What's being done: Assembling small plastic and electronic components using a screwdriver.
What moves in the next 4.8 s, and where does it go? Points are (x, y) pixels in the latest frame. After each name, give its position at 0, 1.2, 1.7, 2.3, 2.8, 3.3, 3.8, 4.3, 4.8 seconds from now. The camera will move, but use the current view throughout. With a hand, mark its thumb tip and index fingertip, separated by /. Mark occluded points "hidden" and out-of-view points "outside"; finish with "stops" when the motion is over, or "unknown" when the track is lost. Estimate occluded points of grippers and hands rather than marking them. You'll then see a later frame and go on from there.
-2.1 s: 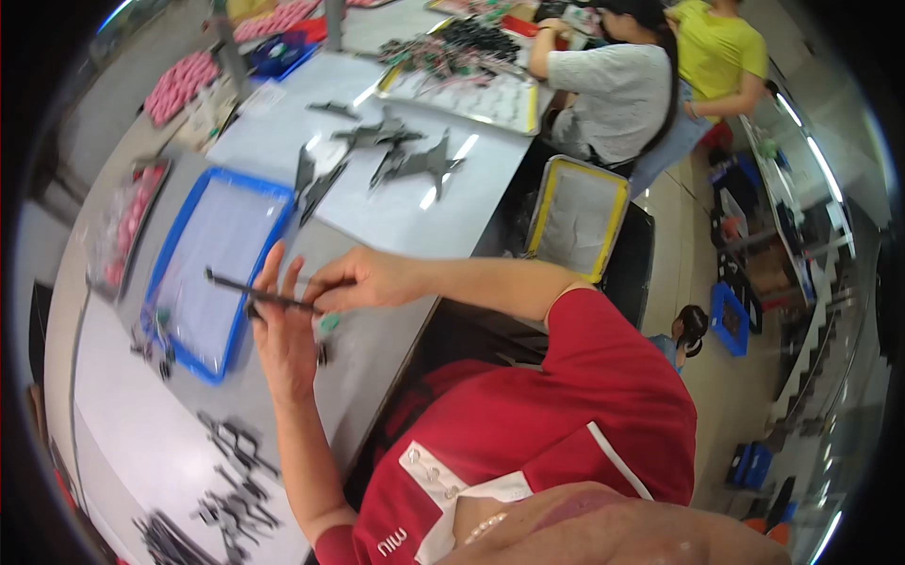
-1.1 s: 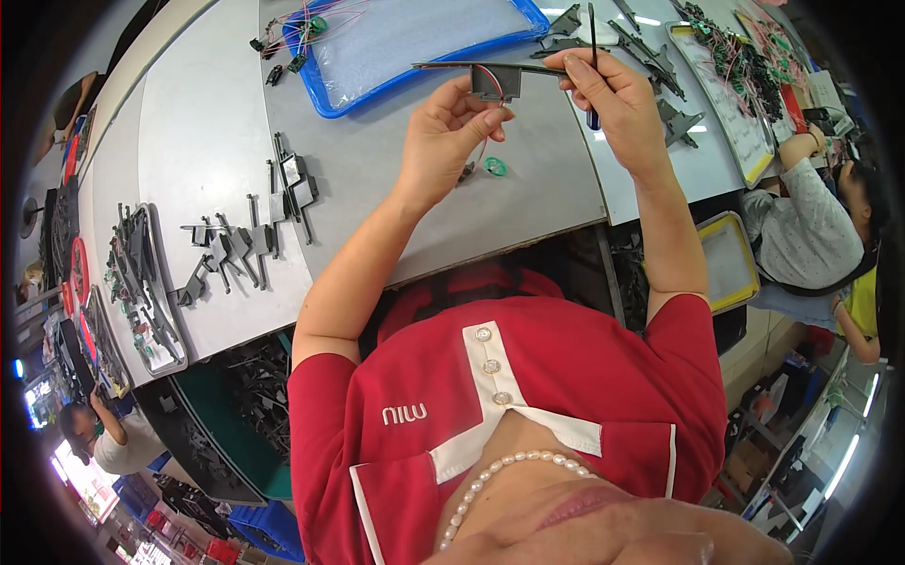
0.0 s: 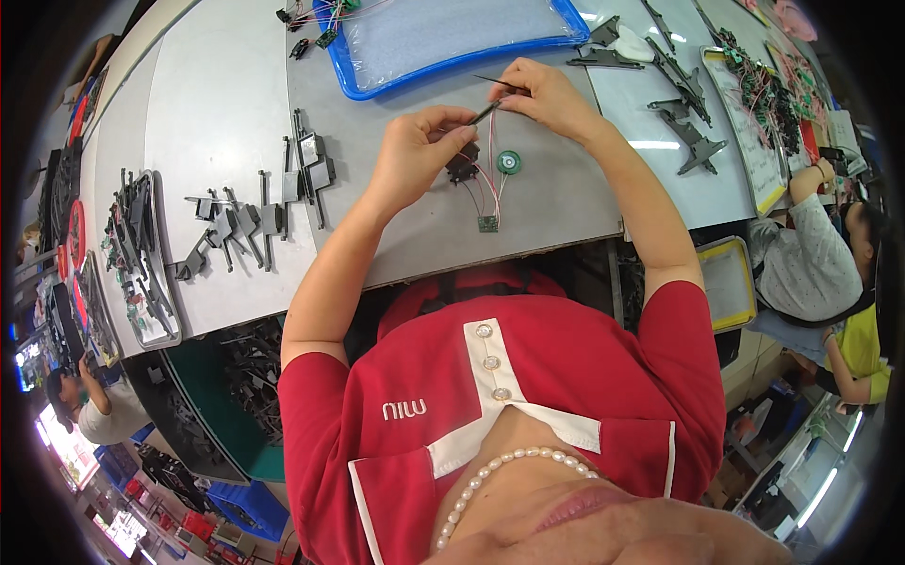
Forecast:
blue-handled screwdriver: (512, 86) (614, 116) (607, 116) (590, 126) (581, 131) (559, 142) (565, 163) (586, 141) (572, 144)
dark gray plastic bar with box housing: (467, 130) (522, 141) (519, 144) (510, 145) (505, 148) stops
wired green circuit board with speaker: (488, 212) (485, 222) (479, 232) (479, 234) (478, 237) (479, 230) (480, 230) (477, 231) (474, 233)
left hand: (470, 131)/(471, 118) (533, 125)/(546, 112) (539, 133)/(542, 128) (534, 140)/(536, 131) (529, 142)/(530, 133) (524, 145)/(528, 133) (522, 157)/(531, 145) (523, 150)/(527, 139) (528, 149)/(530, 138)
right hand: (504, 100)/(495, 89) (561, 124)/(563, 110) (558, 118)/(565, 113) (549, 125)/(550, 115) (547, 124)/(542, 125) (557, 149)/(538, 118) (558, 165)/(535, 132) (559, 132)/(538, 120) (549, 135)/(538, 132)

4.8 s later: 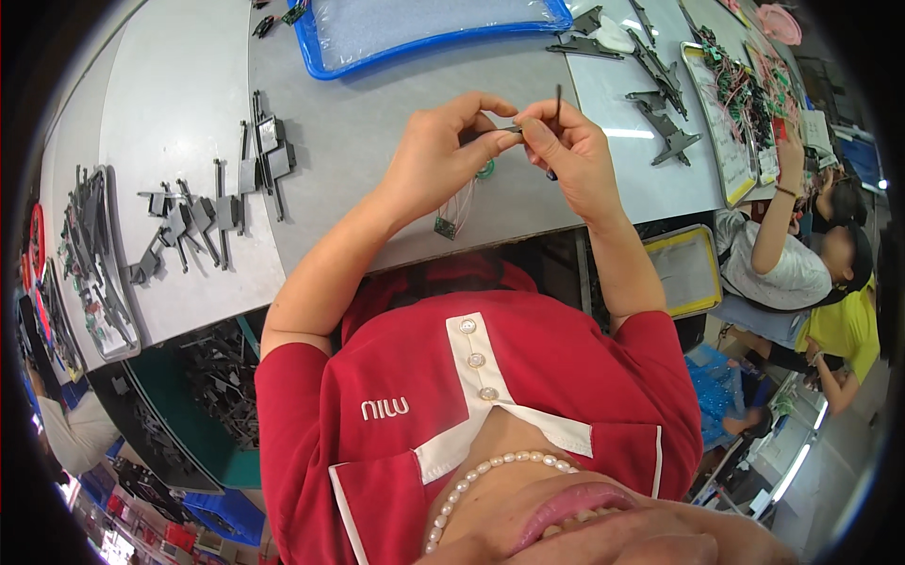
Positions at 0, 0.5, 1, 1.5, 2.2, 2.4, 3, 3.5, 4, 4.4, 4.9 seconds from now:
blue-handled screwdriver: (554, 131) (587, 132) (559, 169) (538, 165) (541, 165) (537, 168) (543, 169) (539, 159) (522, 141) (523, 133) (521, 130)
dark gray plastic bar with box housing: (478, 136) (498, 143) (493, 140) (495, 139) (492, 138) (493, 143) (493, 144) (495, 149) (490, 148) (492, 139) (492, 138)
wired green circuit board with speaker: (447, 223) (458, 227) (460, 229) (459, 229) (461, 227) (462, 229) (462, 231) (463, 234) (465, 233) (470, 224) (471, 224)
left hand: (507, 135)/(508, 123) (494, 145)/(496, 138) (497, 142)/(498, 134) (488, 137)/(492, 127) (483, 133)/(488, 126) (486, 137)/(490, 129) (486, 138)/(491, 132) (489, 144)/(492, 139) (481, 143)/(484, 141) (483, 131)/(486, 132) (482, 132)/(484, 133)
right hand: (531, 121)/(518, 117) (566, 113)/(556, 111) (535, 147)/(521, 135) (535, 149)/(515, 132) (537, 146)/(517, 125) (541, 148)/(512, 130) (552, 151)/(519, 135) (537, 148)/(513, 128) (543, 155)/(512, 134) (542, 136)/(509, 120) (541, 136)/(516, 125)

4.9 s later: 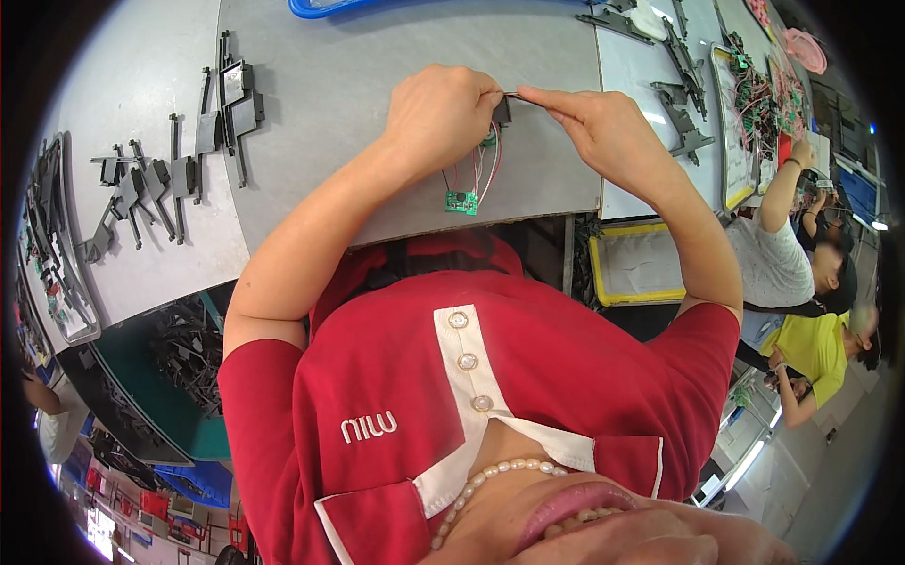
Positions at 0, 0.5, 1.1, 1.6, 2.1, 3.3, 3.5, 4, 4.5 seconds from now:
blue-handled screwdriver: (534, 100) (535, 101) (551, 80) (616, 70) (636, 68) (632, 36) (639, 33) (563, 51) (511, 82)
dark gray plastic bar with box housing: (499, 103) (497, 106) (488, 103) (522, 24) outside outside outside outside (443, 9)
wired green circuit board with speaker: (462, 198) (460, 200) (447, 195) (460, 123) (519, 51) (477, 67) (511, 73) (495, 86) (473, 121)
left hand: (489, 96)/(490, 96) (490, 98)/(491, 96) (486, 97)/(488, 99) (504, 45)/outside (524, 51)/(519, 48) (508, 34)/(505, 24) outside outside outside
right hand: (557, 110)/(529, 93) (552, 101)/(528, 91) (567, 86)/(559, 75) (585, 56)/(581, 47) (607, 38)/(607, 34) (610, 15)/(582, 28) (612, 18)/(586, 23) (511, 33)/(506, 23) (483, 79)/(471, 81)

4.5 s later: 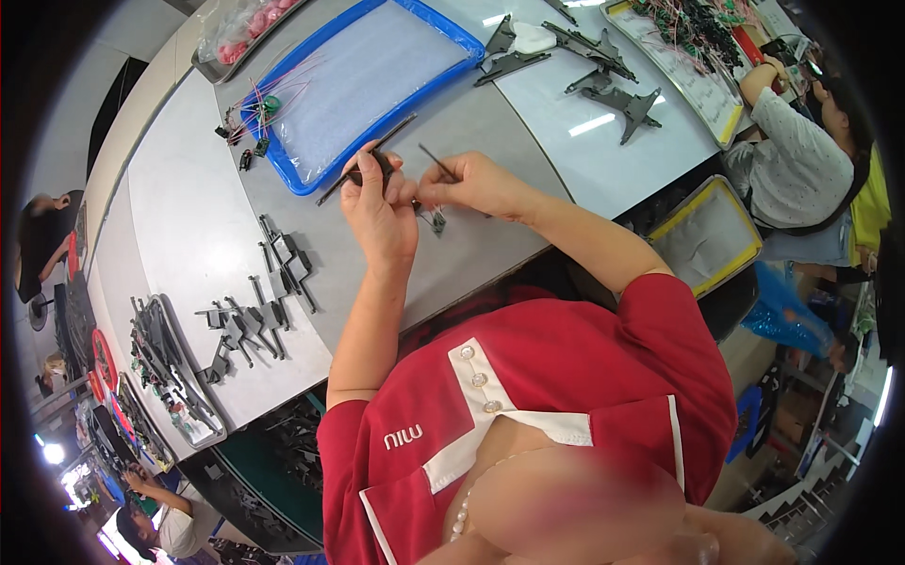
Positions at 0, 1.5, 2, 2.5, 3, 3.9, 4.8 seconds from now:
blue-handled screwdriver: (450, 174) (629, 117) (531, 150) (537, 162) (547, 171) hidden (495, 108)
dark gray plastic bar with box housing: (368, 161) (399, 166) (412, 175) (409, 184) (416, 193) (440, 197) (476, 164)
wired green circuit board with speaker: (434, 218) (441, 197) (445, 193) (448, 194) hidden hidden (440, 255)
dark gray plastic cover: (512, 65) (545, 62) (417, 191) (414, 195) (419, 203) (439, 208) (484, 160)
left hand: (361, 156)/(376, 142) (425, 161)/(405, 153) (435, 190)/(425, 164) (431, 195)/(427, 173) (439, 200)/(431, 173) (462, 206)/(458, 181) (463, 186)/(478, 191)
right hand: (427, 185)/(426, 188) (596, 61)/(597, 57) (493, 152)/(492, 152) (493, 161)/(495, 155) (497, 167)/(506, 147) (468, 200)/(458, 141) (455, 103)/(457, 128)

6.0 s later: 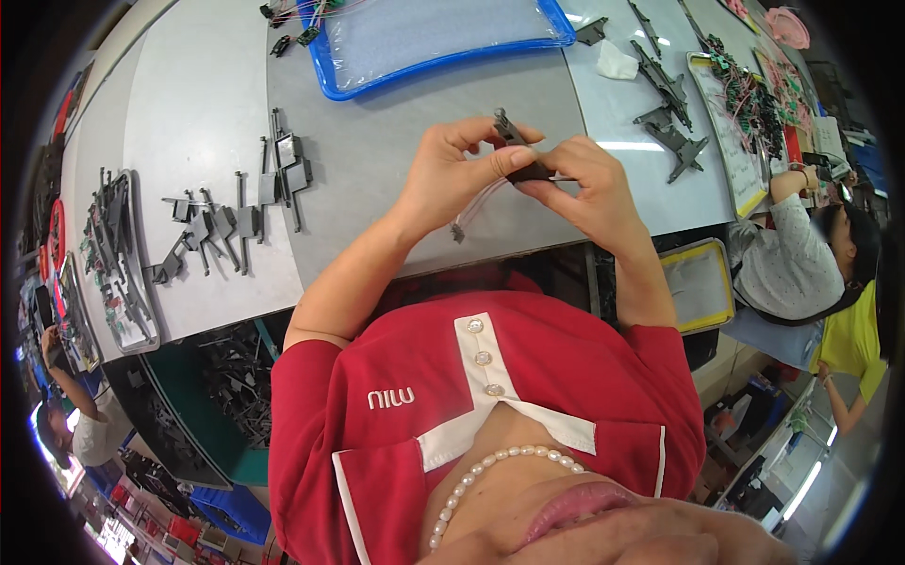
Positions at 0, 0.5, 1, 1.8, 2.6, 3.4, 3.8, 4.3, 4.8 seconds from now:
blue-handled screwdriver: (568, 178) (586, 162) (590, 166) (631, 176) (545, 112) (560, 142) (554, 151) stops
dark gray plastic bar with box housing: (520, 153) (512, 134) (505, 146) (541, 160) (66, 401) (125, 293) (121, 291) hidden hidden
wired green circuit board with speaker: (460, 230) (497, 199) (485, 204) (464, 241) hidden (105, 309) (99, 310) hidden hidden
dark gray plastic cover: (527, 164) (510, 144) (503, 156) (543, 168) (68, 402) (126, 295) (123, 293) hidden hidden
wired green circuit board with speaker: (308, 1) (308, 1) (308, 1) (308, 1) (308, 1) (308, 1) (308, 1) (325, 10) outside
left hand: (523, 151)/(529, 130) (449, 146)/(465, 109) (433, 161)/(456, 130) (447, 163)/(468, 160) (87, 390)/(72, 362) (127, 292)/(117, 295) (272, 59)/(272, 50) (334, 28)/(324, 33) outside
right hand: (535, 189)/(543, 161) (583, 151)/(569, 122) (589, 159)/(577, 140) (612, 152)/(617, 132) (516, 78)/(499, 69) (558, 101)/(530, 100) (558, 114)/(524, 114) (546, 115)/(511, 120) (547, 112)/(515, 117)

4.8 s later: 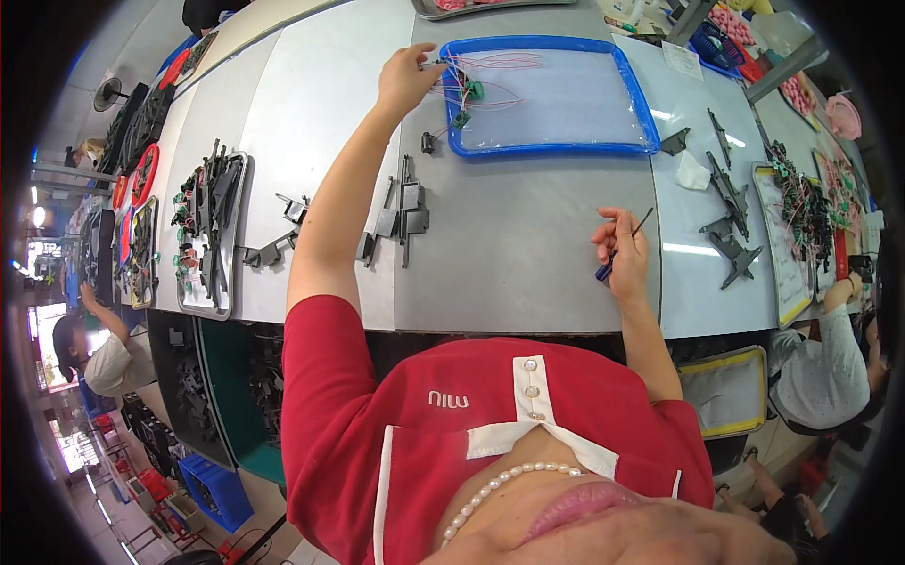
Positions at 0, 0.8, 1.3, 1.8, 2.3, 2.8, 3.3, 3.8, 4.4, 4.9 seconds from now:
blue-handled screwdriver: (624, 244) (622, 246) (622, 250) (615, 247) (638, 240) (668, 232) (664, 232) (670, 233) (658, 238) (684, 237)
wired green circuit board with speaker: (447, 64) (412, 38) (534, 125) (507, 229) (537, 267) (543, 273) (521, 277) (511, 283) (501, 293) (523, 279)
dark gray plastic bar with box housing: (412, 196) (412, 196) (412, 196) (412, 196) (412, 196) (412, 196) (407, 198) (374, 175) (328, 153) (613, 225)
dark gray plastic bar with box housing: (414, 222) (414, 222) (414, 222) (414, 222) (414, 222) (414, 222) (414, 222) (378, 202) (354, 205) (354, 205)
left hand: (436, 60)/(429, 54) (408, 31)/(412, 22) (539, 132)/(544, 112) (516, 234)/(517, 226) (557, 274)/(551, 244) (560, 280)/(554, 239) (411, 194)/(398, 184) (382, 179)/(367, 176) (341, 159)/(346, 144) (615, 228)/(632, 208)
right hand: (628, 213)/(601, 213) (624, 214)/(598, 214) (613, 218)/(593, 205) (608, 210)/(596, 211) (618, 209)/(615, 211) (653, 200)/(645, 187) (644, 199)/(643, 182) (638, 206)/(633, 194) (619, 219)/(615, 210) (641, 209)/(641, 197)

